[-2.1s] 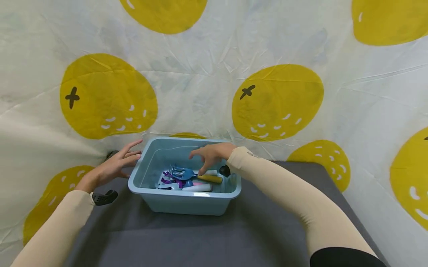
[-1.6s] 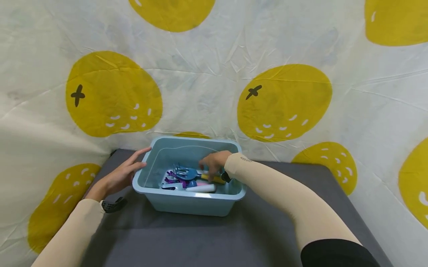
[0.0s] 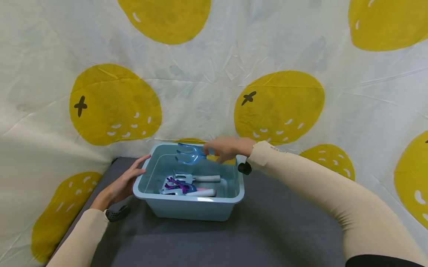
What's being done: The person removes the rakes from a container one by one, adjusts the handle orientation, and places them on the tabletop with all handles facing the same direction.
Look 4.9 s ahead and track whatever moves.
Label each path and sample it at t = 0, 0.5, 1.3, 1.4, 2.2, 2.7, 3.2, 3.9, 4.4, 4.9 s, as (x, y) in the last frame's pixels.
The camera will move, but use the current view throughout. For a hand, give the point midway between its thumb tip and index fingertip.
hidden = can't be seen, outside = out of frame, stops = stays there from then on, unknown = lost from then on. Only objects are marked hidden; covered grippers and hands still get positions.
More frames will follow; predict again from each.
blue rake with yellow handle: (206, 156) (234, 144) (287, 157) (292, 159) (312, 184) (314, 189) stops
right hand: (216, 160) (243, 149) (295, 162) (300, 166) (319, 189) (322, 193) (323, 194) (318, 180) (294, 153) (256, 143)

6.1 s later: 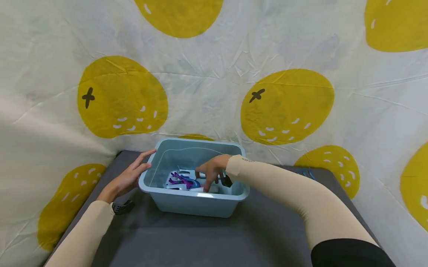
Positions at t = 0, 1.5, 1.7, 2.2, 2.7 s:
light blue rake with white handle: (191, 190) (189, 189) (189, 190) (189, 187) (208, 158)
right hand: (204, 186) (198, 191) (196, 194) (199, 187) (219, 159)

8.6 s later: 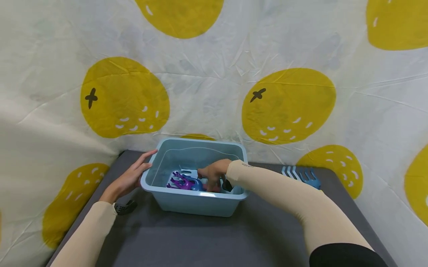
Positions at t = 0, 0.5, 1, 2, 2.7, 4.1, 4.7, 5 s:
blue rake with yellow handle: (202, 190) (202, 190) (202, 189) (202, 188) (207, 173) (210, 141) (232, 137) (239, 138)

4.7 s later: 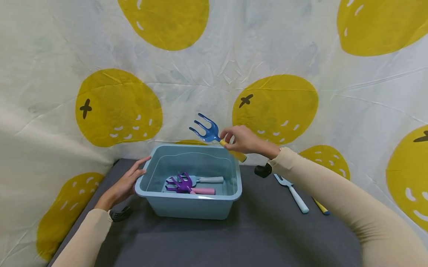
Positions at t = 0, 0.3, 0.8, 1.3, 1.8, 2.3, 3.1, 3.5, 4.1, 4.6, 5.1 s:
blue rake with yellow handle: (221, 141) (228, 141) (250, 146) (265, 166) (270, 181) (272, 187) stops
right hand: (227, 144) (234, 144) (255, 149) (272, 168) (275, 183) (277, 189) (279, 187) (270, 166) (236, 150) (211, 156) (194, 182)

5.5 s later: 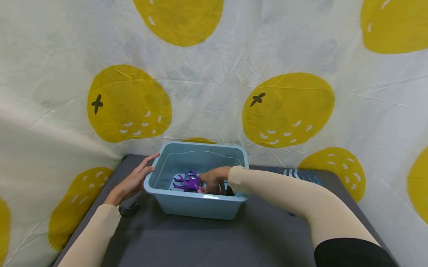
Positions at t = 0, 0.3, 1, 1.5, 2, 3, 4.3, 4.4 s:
purple rake with pink handle: (200, 188) (200, 189) (198, 186) (198, 186) (204, 177) (208, 158) (288, 169) (292, 171)
right hand: (205, 192) (210, 196) (203, 194) (204, 192) (207, 182) (215, 161) (299, 173) (305, 178)

